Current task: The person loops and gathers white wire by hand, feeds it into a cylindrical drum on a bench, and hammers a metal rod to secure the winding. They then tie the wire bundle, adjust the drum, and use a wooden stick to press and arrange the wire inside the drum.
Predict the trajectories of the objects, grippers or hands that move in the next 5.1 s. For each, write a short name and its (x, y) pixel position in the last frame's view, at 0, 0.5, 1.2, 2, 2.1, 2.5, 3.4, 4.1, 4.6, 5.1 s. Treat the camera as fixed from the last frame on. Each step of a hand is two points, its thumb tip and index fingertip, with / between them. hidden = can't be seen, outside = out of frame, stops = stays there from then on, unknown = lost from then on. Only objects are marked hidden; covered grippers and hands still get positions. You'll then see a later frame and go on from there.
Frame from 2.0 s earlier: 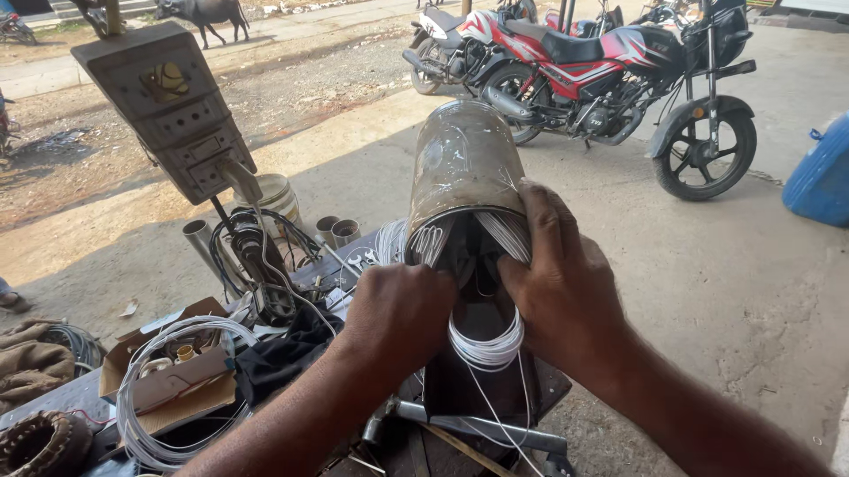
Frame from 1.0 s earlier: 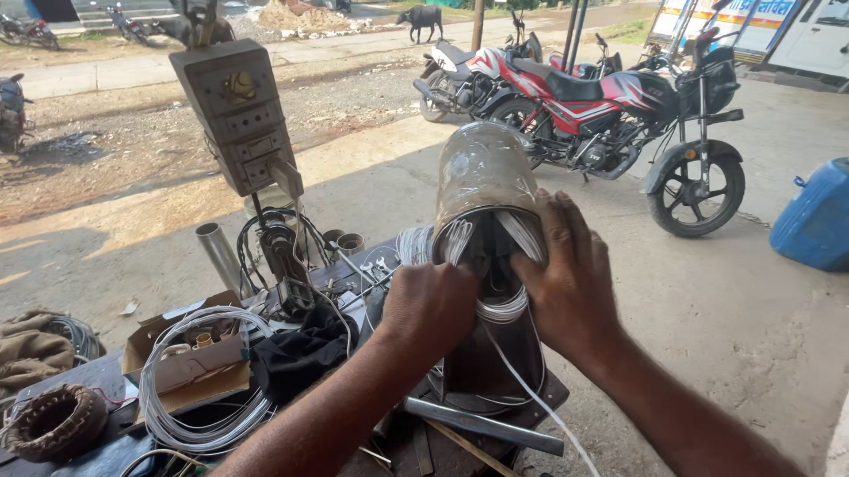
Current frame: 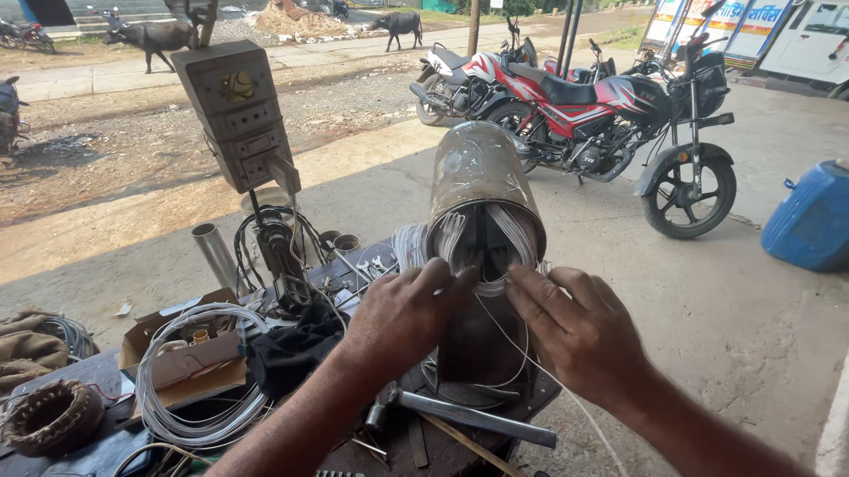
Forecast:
cylindrical metal drum: (483, 201) (483, 201) (483, 201) (483, 201) (483, 201) (483, 201) (486, 188) (443, 197) (441, 215) (453, 250)
dark metal swivel cradle: (480, 351) (480, 351) (480, 351) (488, 328) (489, 327) (488, 330) (486, 324) (499, 288) (488, 280) (497, 281)
small white wire coil: (491, 281) (488, 281) (485, 249) (489, 257) (489, 257) (489, 257) (489, 257) (523, 233) hidden hidden
large white wire bundle: (410, 248) (410, 248) (410, 248) (410, 248) (410, 248) (410, 248) (410, 248) (437, 337) (478, 346) (496, 339)
left hand: (450, 299)/(480, 268) (456, 298)/(482, 261) (476, 298)/(463, 266) (422, 380)/(424, 314) (425, 383)/(430, 324) (434, 401)/(425, 390) (448, 403)/(450, 335) (439, 368)/(433, 329) (364, 325)/(341, 293) (389, 345)/(380, 333)
right hand: (524, 308)/(508, 278) (522, 304)/(497, 271) (516, 274)/(493, 247) (546, 376)/(546, 361) (546, 382)/(549, 372) (524, 406)/(530, 399) (523, 355)/(533, 324) (622, 273)/(617, 280) (608, 397)/(610, 398) outside/(526, 476)

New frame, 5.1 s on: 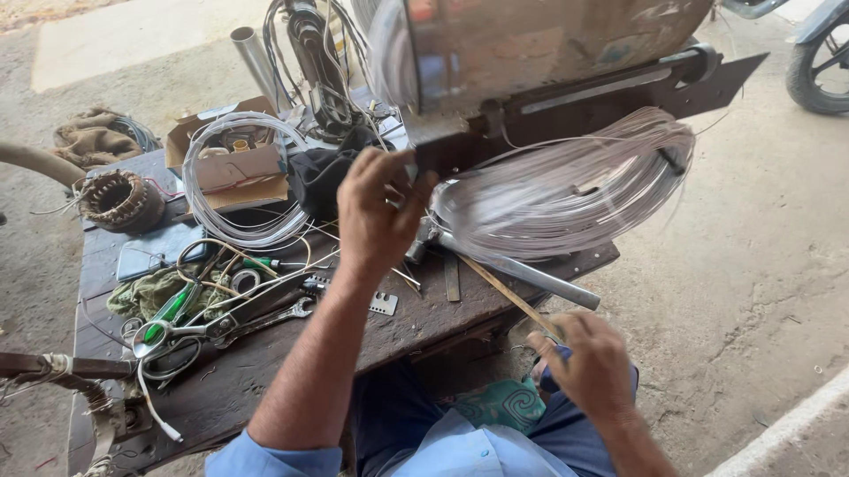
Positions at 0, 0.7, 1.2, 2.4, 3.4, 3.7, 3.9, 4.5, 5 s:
cylindrical metal drum: (544, 40) (551, 27) (551, 27) (551, 27) (574, 24) (590, 26) stops
dark metal swivel cradle: (584, 113) (560, 128) (560, 128) (560, 128) (529, 207) (536, 208) (555, 220) stops
wooden stick: (515, 299) (511, 318) (507, 320) (611, 361) (735, 367) (729, 343) (757, 319) (768, 303) (786, 331)
metal-handled hammer: (504, 268) (514, 270) (512, 265) (433, 214) (494, 253) stops
large white wire bundle: (564, 186) (579, 192) (579, 192) (579, 192) (686, 172) (712, 184) stops
left hand: (433, 172)/(424, 157) (480, 277)/(478, 251) (465, 249)/(463, 248) (448, 231)/(445, 223) (469, 202)/(465, 188) (503, 238)/(483, 207) (541, 236)/(541, 190) (607, 205)/(599, 148) (591, 213)/(580, 203)
right hand: (536, 339)/(555, 327) (562, 376)/(559, 356) (556, 361)/(552, 380) (621, 371)/(616, 357) outside outside outside outside outside

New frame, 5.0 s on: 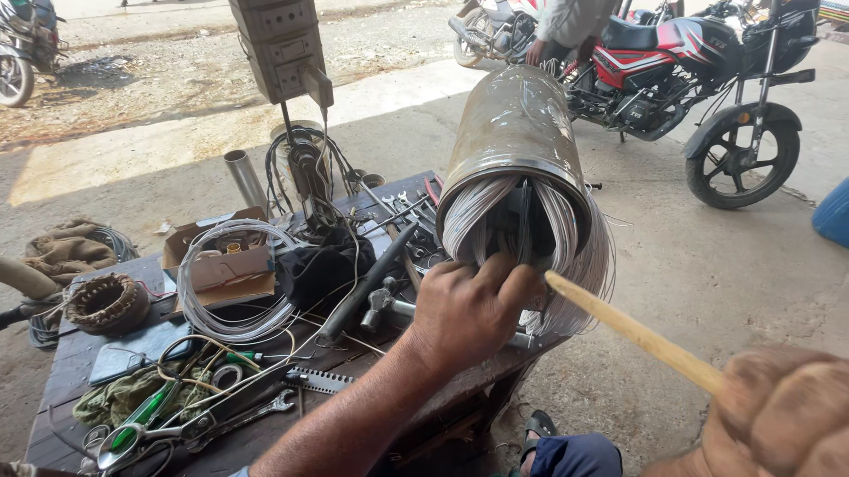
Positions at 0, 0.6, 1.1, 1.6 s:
wooden stick: (690, 367) (629, 311) (645, 322) (643, 318)
left hand: (533, 284)/(524, 277) (479, 252)/(405, 199) (472, 256)/(435, 173) (495, 249)/(439, 164)
right hand: (842, 472)/(801, 449) (673, 383)/(709, 369) (762, 393)/(652, 295) (834, 432)/(712, 302)

